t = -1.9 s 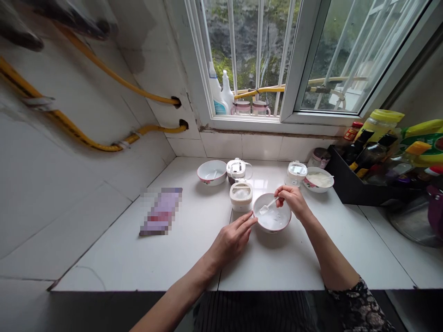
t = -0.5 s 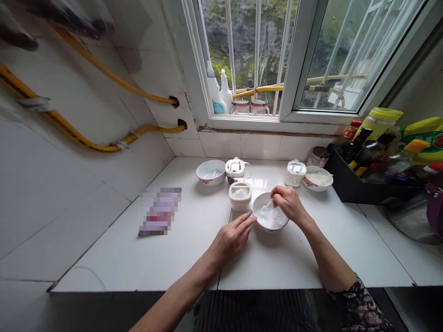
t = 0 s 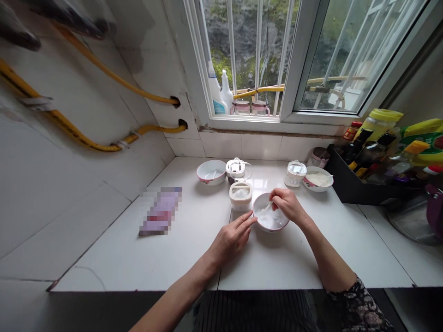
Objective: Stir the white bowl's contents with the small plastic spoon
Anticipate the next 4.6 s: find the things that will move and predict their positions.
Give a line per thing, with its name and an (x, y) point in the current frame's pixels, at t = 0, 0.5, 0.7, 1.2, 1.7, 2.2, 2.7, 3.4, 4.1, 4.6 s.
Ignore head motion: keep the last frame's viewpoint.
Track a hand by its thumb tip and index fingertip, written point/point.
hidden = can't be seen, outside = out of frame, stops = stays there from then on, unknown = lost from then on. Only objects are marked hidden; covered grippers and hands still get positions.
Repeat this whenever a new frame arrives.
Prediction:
small white plastic spoon: (269, 206) (270, 204) (269, 200) (251, 189) (267, 202) (268, 202) (257, 183) (244, 186) stops
right hand: (275, 200)/(271, 204) (279, 195)/(276, 197) (280, 192)/(277, 193) (262, 189)/(258, 192) (274, 195)/(270, 200) (278, 194)/(274, 196) (270, 183)/(266, 183) (260, 190)/(249, 195) (255, 187)/(246, 192) (256, 188)/(245, 193)

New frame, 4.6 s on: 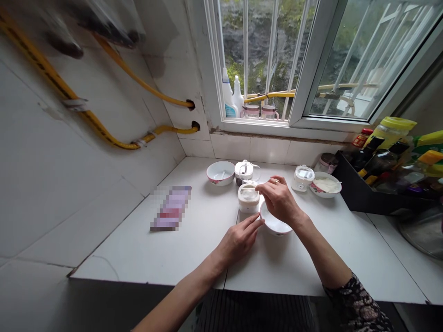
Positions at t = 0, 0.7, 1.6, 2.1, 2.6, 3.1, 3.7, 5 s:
small white plastic spoon: (252, 187) (276, 193) (286, 215) (283, 217) (285, 207) (273, 189) (283, 204) (270, 189)
right hand: (264, 191)/(254, 195) (288, 187)/(284, 189) (295, 208)/(289, 214) (291, 208)/(287, 214) (296, 200)/(292, 202) (286, 187)/(284, 188) (295, 195)/(291, 200) (284, 187)/(280, 188)

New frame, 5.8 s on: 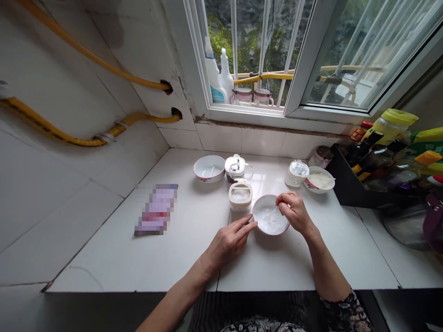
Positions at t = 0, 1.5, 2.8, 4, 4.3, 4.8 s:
small white plastic spoon: (275, 211) (275, 203) (257, 189) (275, 208) (274, 207) (270, 199)
right hand: (281, 204)/(277, 209) (287, 196)/(282, 201) (274, 189)/(270, 189) (286, 199)/(282, 202) (286, 198)/(283, 200) (283, 194)/(280, 194)

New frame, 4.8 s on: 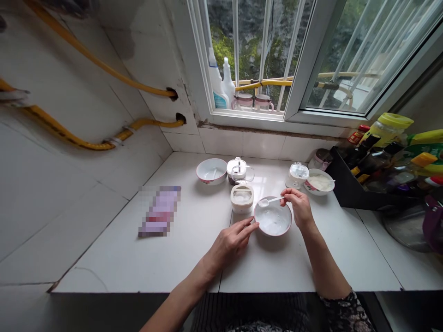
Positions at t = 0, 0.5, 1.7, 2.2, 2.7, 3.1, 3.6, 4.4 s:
small white plastic spoon: (271, 200) (256, 193) (272, 204) (253, 196) (277, 211) (277, 211) (277, 212) (275, 208)
right hand: (284, 195)/(281, 196) (270, 197)/(264, 199) (286, 198)/(283, 200) (266, 198)/(260, 200) (286, 203)/(282, 209) (285, 204)/(281, 208) (286, 205)/(281, 209) (288, 200)/(284, 202)

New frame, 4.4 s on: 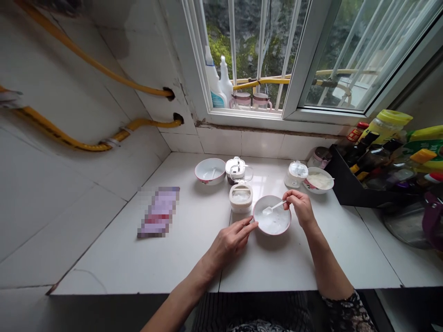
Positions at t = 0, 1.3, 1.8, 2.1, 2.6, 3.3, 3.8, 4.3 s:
right hand: (287, 198)/(283, 200) (284, 203)/(280, 206) (284, 204)/(280, 207) (282, 204)/(278, 208) (284, 196)/(281, 197) (288, 197)/(283, 201) (283, 203)/(278, 208) (285, 196)/(282, 199)

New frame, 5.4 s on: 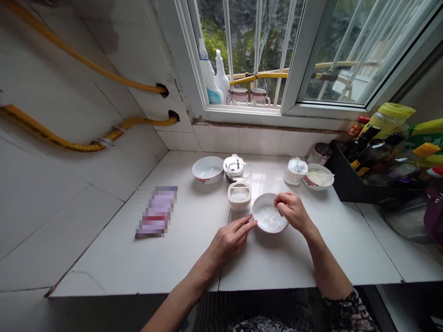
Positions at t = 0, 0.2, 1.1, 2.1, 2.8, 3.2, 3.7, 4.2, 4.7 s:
small white plastic spoon: (274, 212) (275, 209) (252, 194) (268, 207) (270, 207) (270, 204) (250, 193) (274, 207) (272, 206)
right hand: (281, 205)/(278, 211) (286, 201)/(282, 204) (267, 197)/(259, 200) (280, 200)/(276, 202) (280, 201)/(276, 204) (284, 197)/(280, 198) (263, 197)/(256, 200) (282, 200)/(279, 206) (285, 198)/(281, 200)

